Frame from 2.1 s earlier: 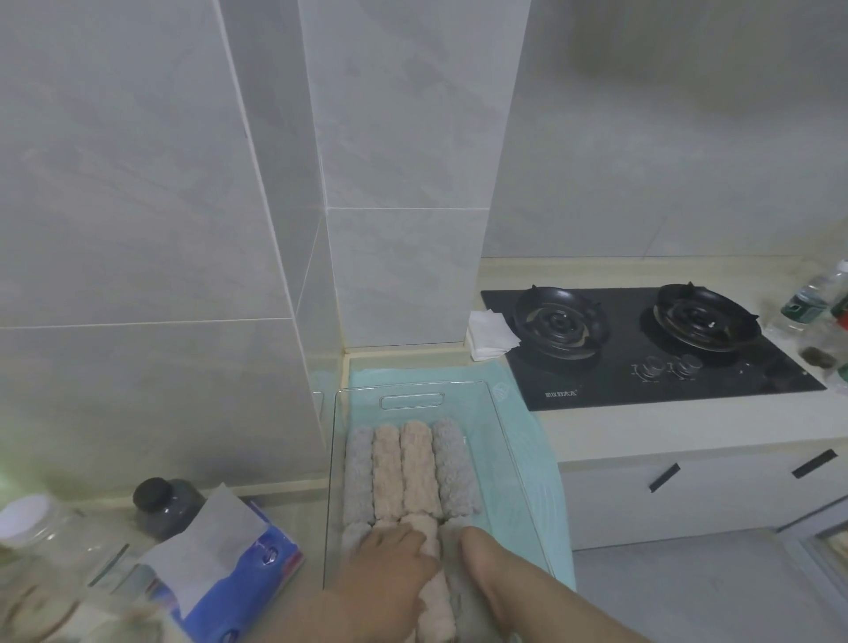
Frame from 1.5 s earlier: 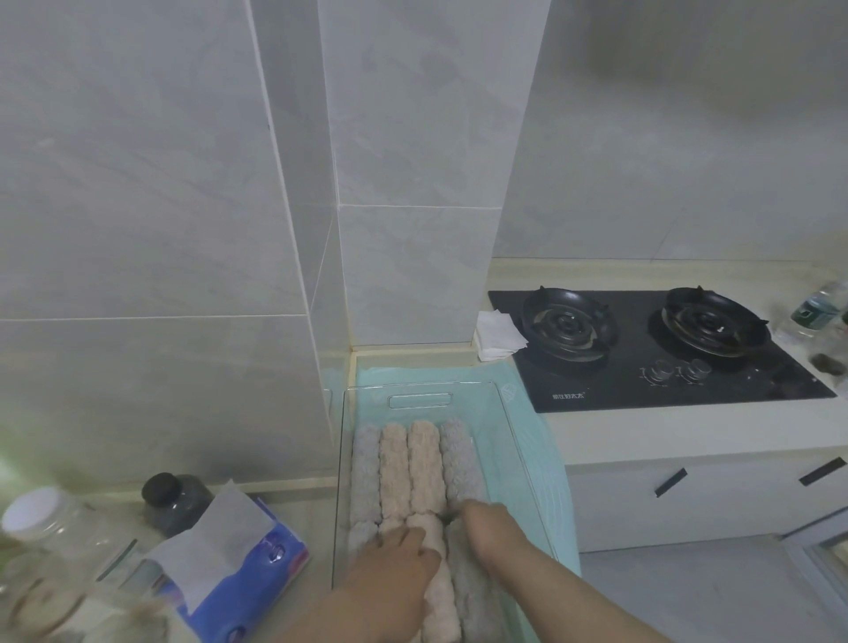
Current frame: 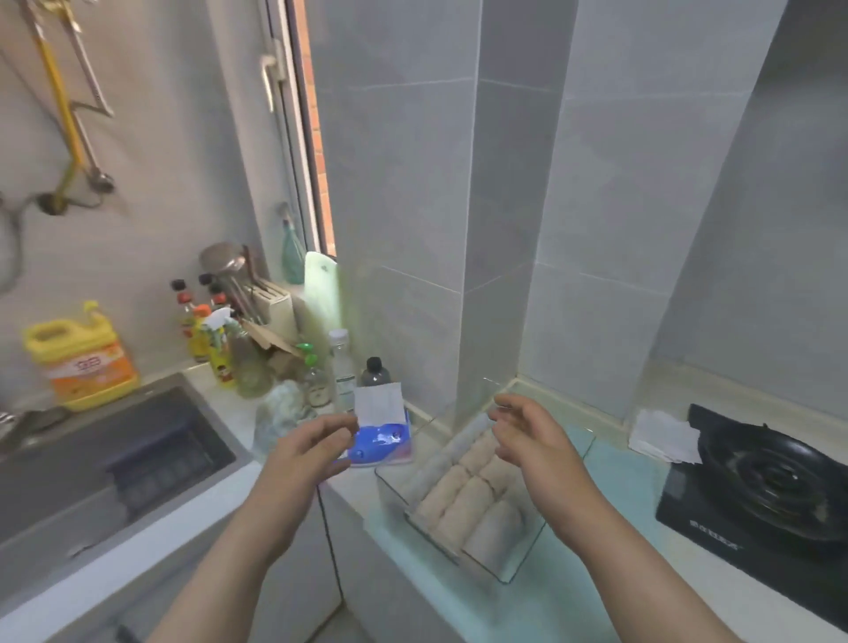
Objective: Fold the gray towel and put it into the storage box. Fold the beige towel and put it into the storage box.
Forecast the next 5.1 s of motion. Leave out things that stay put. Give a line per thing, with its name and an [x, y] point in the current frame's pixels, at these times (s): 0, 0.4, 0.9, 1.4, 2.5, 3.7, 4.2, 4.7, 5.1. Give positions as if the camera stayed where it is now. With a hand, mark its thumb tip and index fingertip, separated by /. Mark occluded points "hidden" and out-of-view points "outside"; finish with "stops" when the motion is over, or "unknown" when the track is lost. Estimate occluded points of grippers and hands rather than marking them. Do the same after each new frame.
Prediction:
left hand: [352, 437]/[362, 421] outside unknown
right hand: [496, 424]/[489, 396] [79, 634]/[57, 583] unknown

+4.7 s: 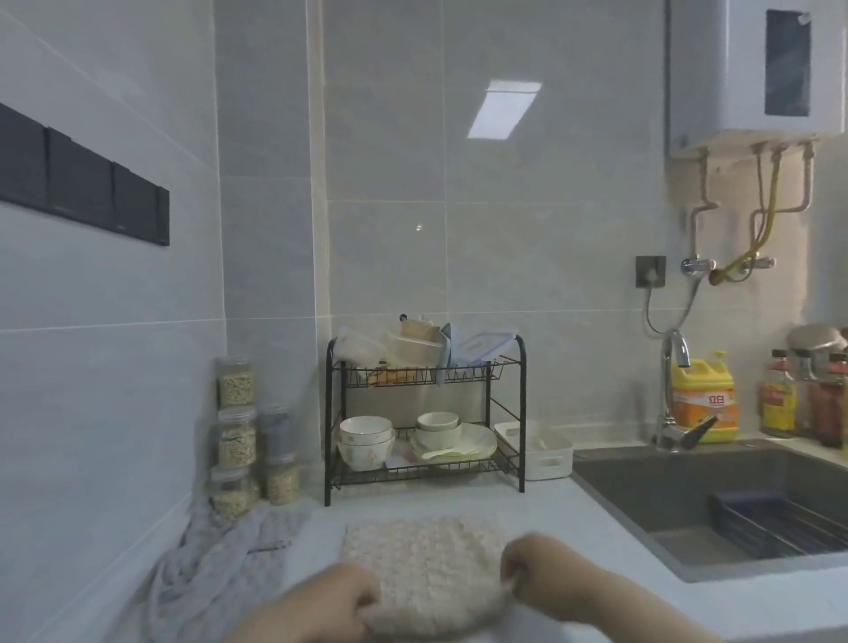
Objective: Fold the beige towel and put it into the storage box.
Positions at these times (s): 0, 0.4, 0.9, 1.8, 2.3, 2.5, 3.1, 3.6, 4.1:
beige towel: [431, 573] [432, 586] [434, 590] [440, 592] [440, 594] [440, 596] [436, 601] [445, 598] [458, 600]
left hand: [356, 610]/[376, 603] [399, 620]/[395, 567] [374, 517]/[369, 531] [343, 556]/[353, 557] [342, 622]/[346, 620] [340, 628]/[337, 626] [418, 611]/[406, 553] [444, 607]/[427, 547] [451, 622]/[429, 552]
right hand: [516, 579]/[505, 589] [473, 600]/[477, 564] [483, 509]/[484, 497] [534, 562]/[519, 557] [550, 616]/[550, 610] [542, 622]/[550, 618] [464, 597]/[469, 561] [500, 571]/[511, 571] [517, 569]/[527, 565]

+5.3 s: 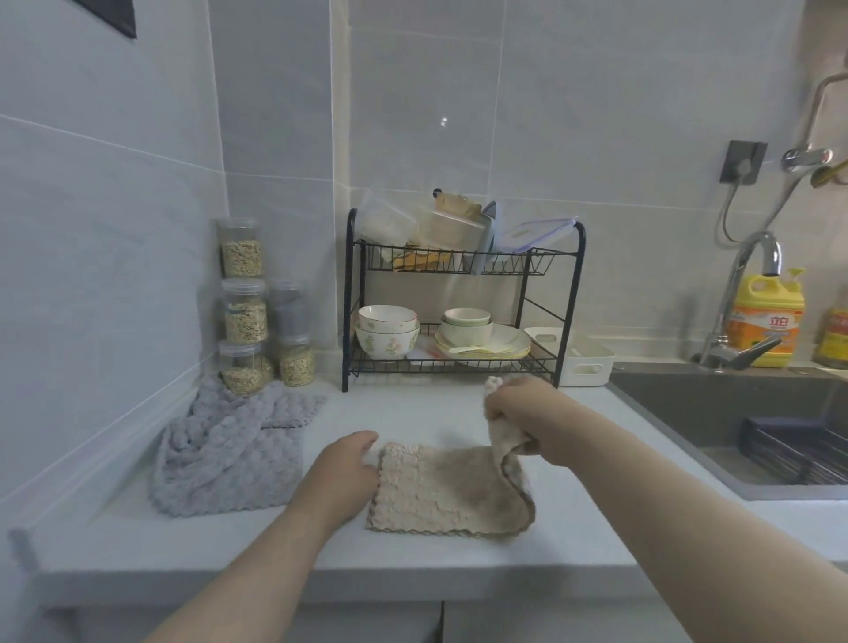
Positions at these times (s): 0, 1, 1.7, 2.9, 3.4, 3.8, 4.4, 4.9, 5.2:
beige towel: [457, 484] [422, 489] [453, 492] [473, 442] [473, 451] [468, 449] [471, 425] [474, 439] [472, 428]
left hand: [368, 468]/[377, 438] [406, 447]/[417, 414] [460, 454]/[448, 414] [446, 440]/[452, 421] [447, 453]/[450, 416] [430, 466]/[433, 420] [435, 430]/[436, 420] [433, 451]/[433, 426] [439, 439]/[439, 416]
right hand: [494, 420]/[489, 407] [437, 445]/[438, 435] [480, 474]/[474, 434] [499, 455]/[494, 427] [504, 450]/[496, 429] [501, 471]/[504, 423] [509, 436]/[512, 429] [513, 457]/[514, 436] [509, 448]/[508, 438]

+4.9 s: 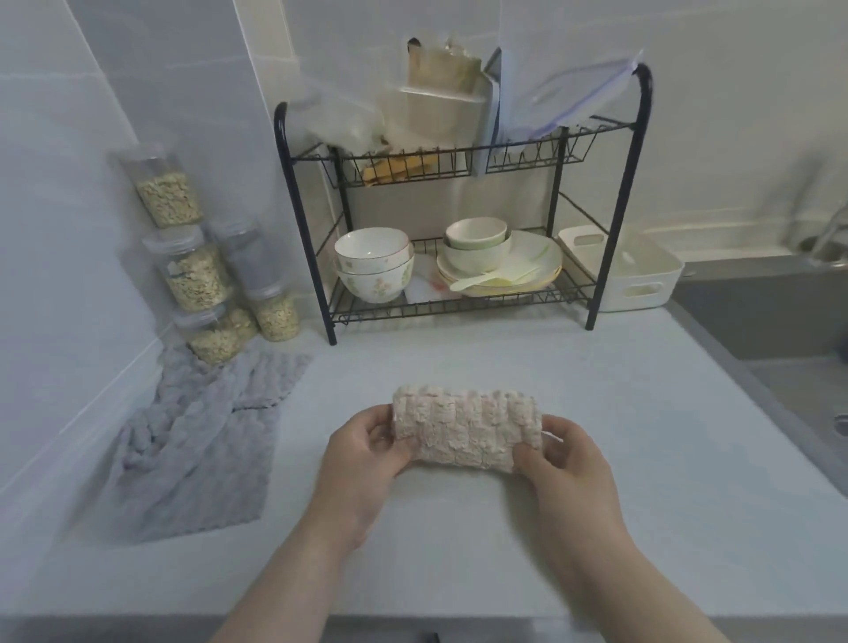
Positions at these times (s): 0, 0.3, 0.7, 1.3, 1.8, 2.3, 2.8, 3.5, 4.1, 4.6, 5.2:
beige towel: [466, 428] [464, 421] [628, 318] hidden hidden hidden hidden hidden hidden hidden hidden
left hand: [416, 443]/[414, 413] [421, 432]/[418, 405] [558, 317]/[560, 296] unknown
right hand: [517, 452]/[519, 425] [511, 443]/[511, 425] [746, 331]/[729, 309] unknown

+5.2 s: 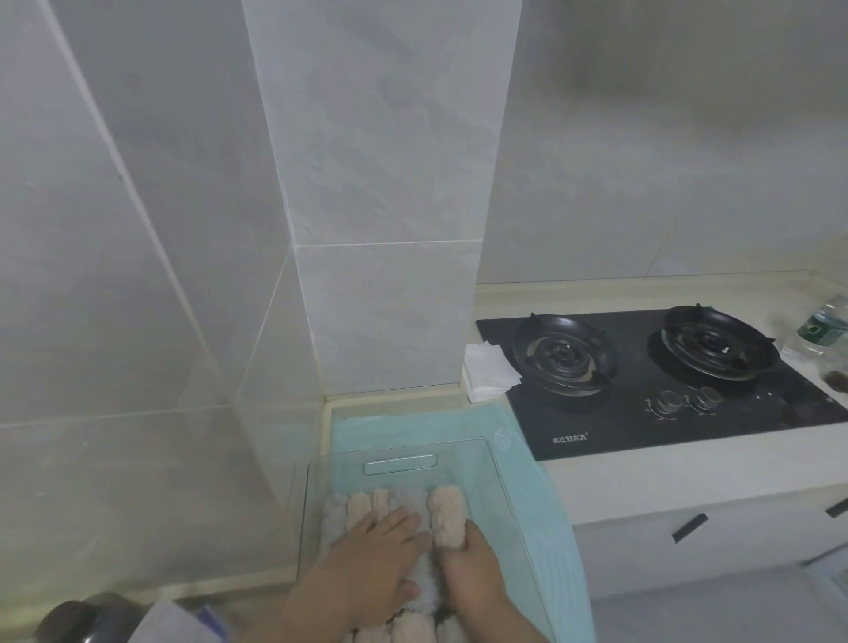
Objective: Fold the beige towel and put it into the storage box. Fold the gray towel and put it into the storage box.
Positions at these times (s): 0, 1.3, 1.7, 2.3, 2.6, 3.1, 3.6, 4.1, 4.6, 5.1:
beige towel: [449, 530] [456, 536] [446, 538] [466, 545] [466, 545] [466, 545] hidden hidden hidden hidden
left hand: [420, 575]/[431, 519] [429, 541]/[411, 485] [417, 537]/[387, 490] [298, 498]/[325, 473] outside/[361, 535] unknown
right hand: [439, 552]/[436, 535] [444, 499]/[438, 513] [440, 496]/[410, 521] [540, 388]/[503, 416] [674, 374]/[642, 384] unknown

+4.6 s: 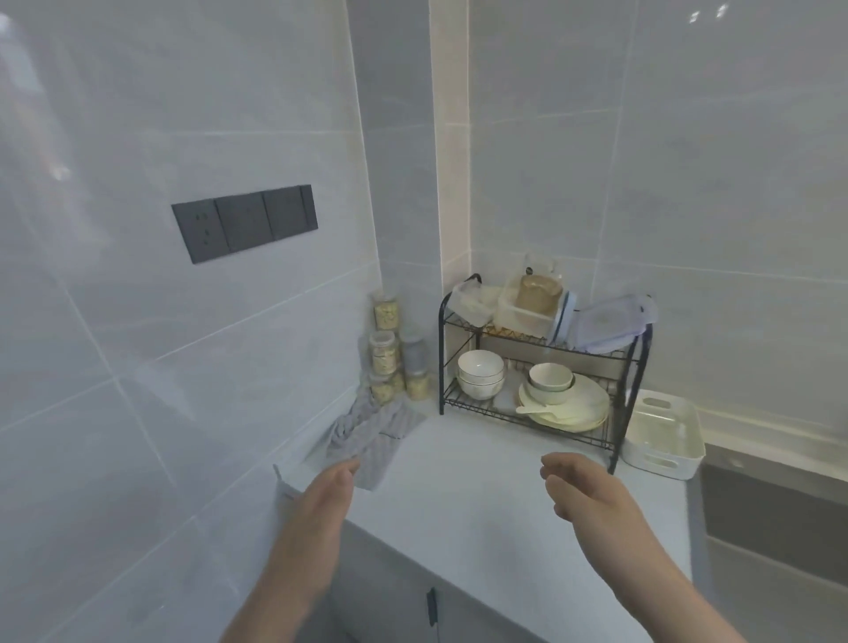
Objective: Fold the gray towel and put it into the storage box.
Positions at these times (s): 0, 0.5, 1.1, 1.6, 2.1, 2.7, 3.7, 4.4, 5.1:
gray textured towel: [371, 437] [371, 437] [369, 443] [369, 458] [384, 509] [431, 520] [433, 513] [410, 536] [431, 518]
left hand: [343, 465]/[362, 452] [345, 374]/[355, 386] [371, 421]/[376, 409] [378, 442]/[376, 419] [369, 527]/[382, 461] [426, 519]/[444, 465] [403, 446]/[406, 451] [367, 507]/[371, 514] [418, 530]/[435, 481]
right hand: [551, 479]/[539, 459] [430, 393]/[427, 384] [376, 443]/[395, 441] [380, 446]/[402, 425] [401, 520]/[444, 485] [449, 526]/[483, 492] [516, 501]/[511, 498] [479, 587]/[479, 590] [453, 535]/[480, 506]

